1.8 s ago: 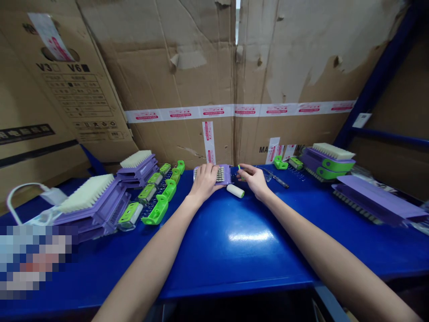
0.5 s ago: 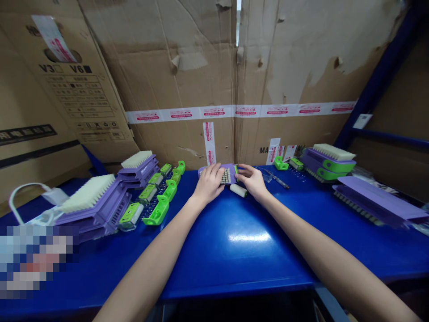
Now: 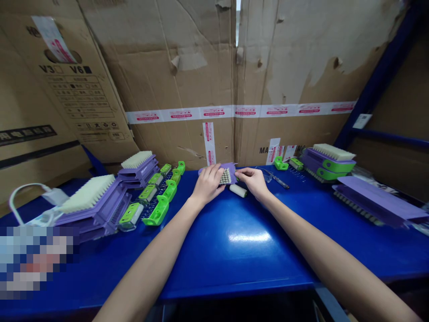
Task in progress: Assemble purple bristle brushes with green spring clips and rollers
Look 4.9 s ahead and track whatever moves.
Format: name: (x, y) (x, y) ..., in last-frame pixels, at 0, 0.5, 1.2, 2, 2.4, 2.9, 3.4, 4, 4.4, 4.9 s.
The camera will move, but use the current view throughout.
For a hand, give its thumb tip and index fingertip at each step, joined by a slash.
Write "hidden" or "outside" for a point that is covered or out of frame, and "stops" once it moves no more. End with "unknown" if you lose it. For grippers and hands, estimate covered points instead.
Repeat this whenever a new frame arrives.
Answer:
purple bristle brush with green end cap: (219, 174) (219, 173) (202, 165) (209, 170) (212, 173) (215, 175) stops
small green insert plate: hidden hidden (200, 160) (213, 166) (222, 173) hidden hidden hidden hidden hidden
white roller block: (238, 190) (238, 190) (238, 190) (235, 184) (239, 177) (237, 177) (237, 177) (238, 177) (239, 173) (239, 172)
left hand: (224, 183)/(225, 170) (223, 180)/(222, 169) (211, 170)/(194, 159) (212, 177)/(206, 158) (214, 181)/(217, 162) (218, 185)/(224, 167) (220, 184)/(225, 168) (221, 185)/(225, 169) stops
right hand: (235, 173)/(234, 173) (232, 175)/(232, 172) (241, 170)/(238, 166) (233, 185)/(229, 180) (237, 173)/(237, 164) (235, 174)/(236, 165) (234, 177)/(236, 165) (234, 180)/(239, 164) (235, 177)/(239, 162) (236, 175)/(239, 160)

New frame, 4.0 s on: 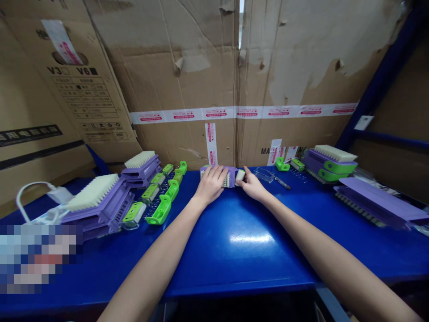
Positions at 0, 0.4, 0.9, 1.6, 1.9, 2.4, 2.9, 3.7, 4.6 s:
right hand: (236, 181)/(241, 165) (237, 177)/(241, 163) (238, 176)/(240, 161) (239, 175)/(240, 158) (240, 174)/(240, 157) (237, 179)/(237, 160) (240, 166)/(232, 174) (239, 168)/(233, 175) (239, 165)/(237, 164)

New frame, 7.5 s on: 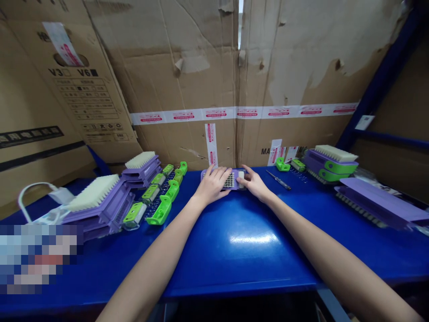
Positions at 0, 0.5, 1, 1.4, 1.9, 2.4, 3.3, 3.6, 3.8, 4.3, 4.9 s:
purple bristle brush with green end cap: (223, 180) (223, 179) (222, 178) (222, 177) (232, 178) (239, 182) (233, 183) (235, 181) (236, 179) (240, 180) (230, 171)
white roller block: (241, 178) (239, 178) (238, 180) (237, 183) hidden hidden (247, 196) (248, 191) (250, 188) (254, 187) (242, 178)
clear plastic cover: (241, 182) (240, 182) hidden hidden hidden hidden (249, 199) (249, 194) (251, 191) (256, 190) (244, 179)
open-ended purple bristle brush: (379, 204) (379, 204) (379, 204) (379, 204) (379, 204) (379, 204) (379, 204) (379, 204) (379, 204) (379, 204) (359, 206)
left hand: (229, 188)/(231, 170) (226, 183)/(220, 172) (222, 178)/(216, 167) (217, 176)/(206, 167) (228, 189)/(223, 169) (231, 191)/(224, 168) (227, 173)/(216, 169) (224, 171)/(213, 169) (225, 173)/(214, 170) (246, 197)/(239, 177) (239, 188)/(236, 177)
right hand: (236, 178)/(240, 164) (239, 177)/(243, 167) (232, 186)/(235, 168) (229, 188)/(234, 169) (232, 182)/(234, 166) (234, 186)/(240, 167) (240, 174)/(236, 173) (249, 168)/(249, 162) (252, 164)/(252, 156) (289, 167)/(290, 157) (344, 212)/(352, 213)

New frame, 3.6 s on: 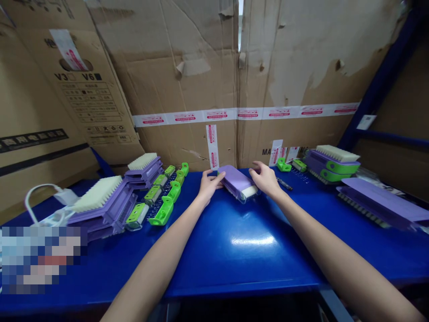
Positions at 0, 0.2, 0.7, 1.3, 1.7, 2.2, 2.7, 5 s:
purple bristle brush with green end cap: (237, 182) (237, 180) (241, 180) (231, 172) (230, 171) (230, 173) (243, 186) hidden
white roller block: (249, 191) (252, 189) (255, 187) (243, 178) (242, 178) (243, 182) (254, 198) hidden
clear plastic cover: (251, 194) (253, 192) (257, 190) (245, 180) (244, 180) (245, 185) (256, 200) hidden
open-ended purple bristle brush: (381, 204) (381, 204) (381, 204) (361, 206) (290, 208) (261, 177) (251, 170) (251, 170)
left hand: (225, 172)/(214, 170) (227, 174)/(216, 170) (248, 198)/(240, 178) (240, 189)/(237, 178) (239, 189)/(236, 178) (240, 193)/(238, 183) (252, 207)/(246, 194) (226, 187)/(223, 184)
right hand: (250, 169)/(250, 163) (253, 165)/(253, 157) (290, 168)/(291, 157) (347, 213)/(355, 213) (290, 222)/(283, 204) (258, 176)/(254, 177) (230, 177)/(231, 169) unknown

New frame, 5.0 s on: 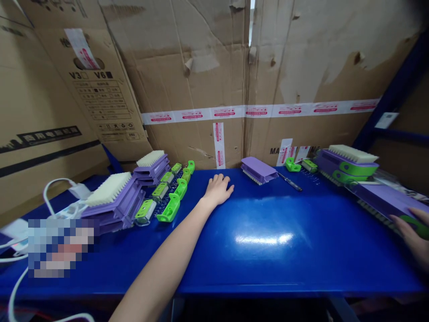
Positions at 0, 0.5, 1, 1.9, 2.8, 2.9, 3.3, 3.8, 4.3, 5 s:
open-ended purple bristle brush: (259, 170) (259, 170) (259, 170) (241, 173) (234, 172) stops
green U-shaped end clip: (292, 165) (292, 165) (292, 165) (292, 165) (291, 164) (291, 165) (295, 164) (295, 165) (292, 161) (261, 174)

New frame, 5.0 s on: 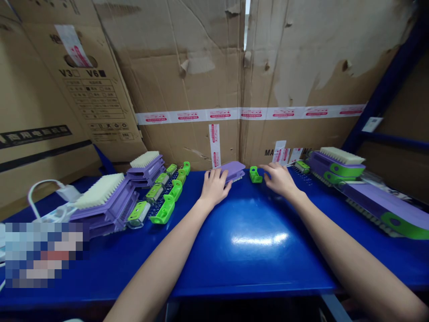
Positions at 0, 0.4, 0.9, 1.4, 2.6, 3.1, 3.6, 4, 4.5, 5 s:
right hand: (266, 173)/(260, 166) (292, 173)/(293, 168) (291, 174)/(294, 169) (294, 173)/(296, 170) (297, 172)/(299, 169) (299, 173)/(300, 171) (304, 167)/(304, 172) (303, 170)/(308, 169) (266, 170)/(267, 166) (251, 183)/(247, 178)

